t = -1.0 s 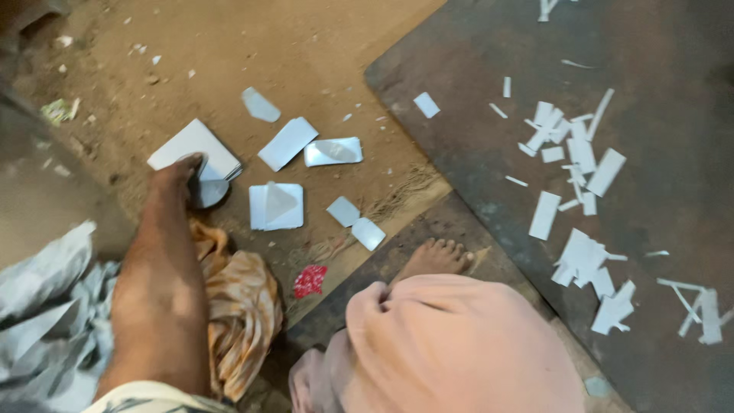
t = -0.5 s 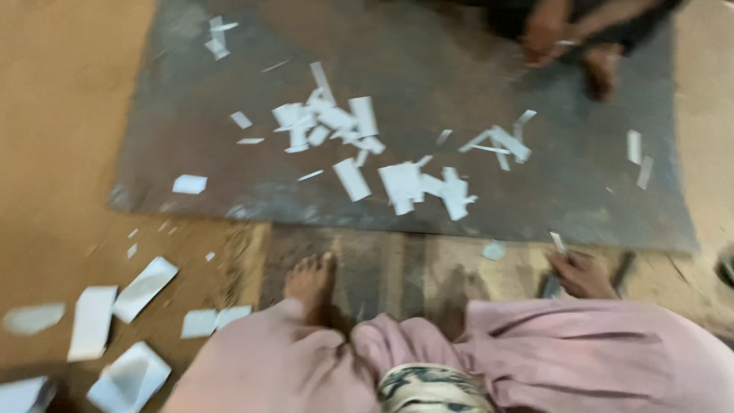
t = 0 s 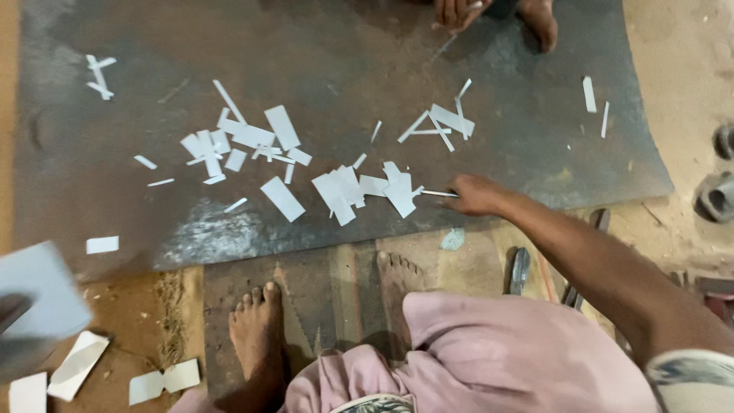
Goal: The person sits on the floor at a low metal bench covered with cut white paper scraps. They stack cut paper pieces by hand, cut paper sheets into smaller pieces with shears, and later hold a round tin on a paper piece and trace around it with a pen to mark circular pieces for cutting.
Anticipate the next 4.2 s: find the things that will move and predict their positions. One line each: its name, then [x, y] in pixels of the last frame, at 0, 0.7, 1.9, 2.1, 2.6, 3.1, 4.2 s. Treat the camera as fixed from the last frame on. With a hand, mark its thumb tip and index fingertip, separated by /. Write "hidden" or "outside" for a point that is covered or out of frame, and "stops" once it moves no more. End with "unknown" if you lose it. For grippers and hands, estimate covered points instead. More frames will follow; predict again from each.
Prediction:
stack of square silvery-white sheets: [40, 294] [284, 177] stops
round notched metal template: [23, 349] [270, 163] [415, 174] [390, 147] [392, 157] [373, 143] [367, 144]
single silvery-white rectangular sheet: hidden hidden [277, 158] [341, 153] [388, 149] [371, 143] [365, 142]
pen-like metal scriber: [442, 194] [429, 179] [453, 192] [431, 165] [439, 173] [397, 140] [387, 140]
left hand: [271, 305]/[268, 291] [261, 166]/[257, 150] [275, 172]/[255, 149] [336, 148]/[331, 151] [372, 165]/[363, 148] [352, 145]/[347, 141] [355, 168]/[343, 134]
right hand: [441, 205]/[455, 202] [417, 187]/[427, 190] [440, 180]/[441, 180] [418, 155]/[417, 155] [415, 161]/[421, 164] [389, 166]/[394, 128] [383, 169]/[385, 132]

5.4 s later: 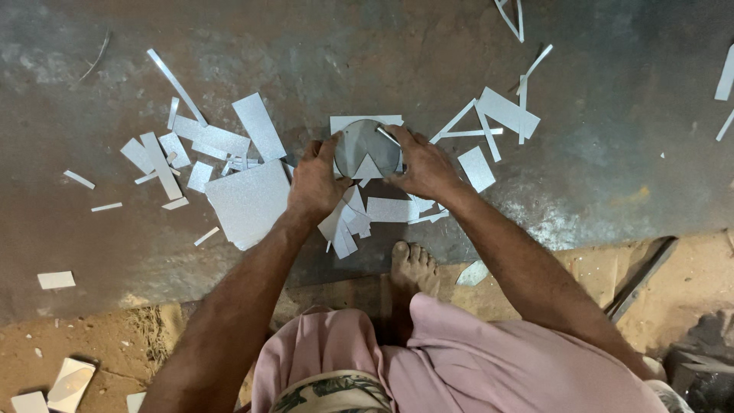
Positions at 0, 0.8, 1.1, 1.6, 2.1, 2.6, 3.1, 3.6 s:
pen-like metal scriber: [391, 139] [392, 133] [472, 119] [421, 78] [333, 133] [358, 80] [441, 185] [454, 162]
left hand: [350, 185]/[337, 134] [376, 176]/[375, 159] [381, 176]/[380, 148] [398, 170]/[391, 146] [395, 172]/[392, 153] [391, 179]/[388, 147] [384, 177]/[383, 144] [353, 161]/[359, 153]
right hand: [389, 178]/[390, 127] [394, 153]/[404, 128] [453, 108]/[448, 110] [380, 123]/[375, 119] [346, 157]/[339, 162] [343, 125]/[342, 121] [412, 161]/[410, 153] [426, 138]/[411, 151]

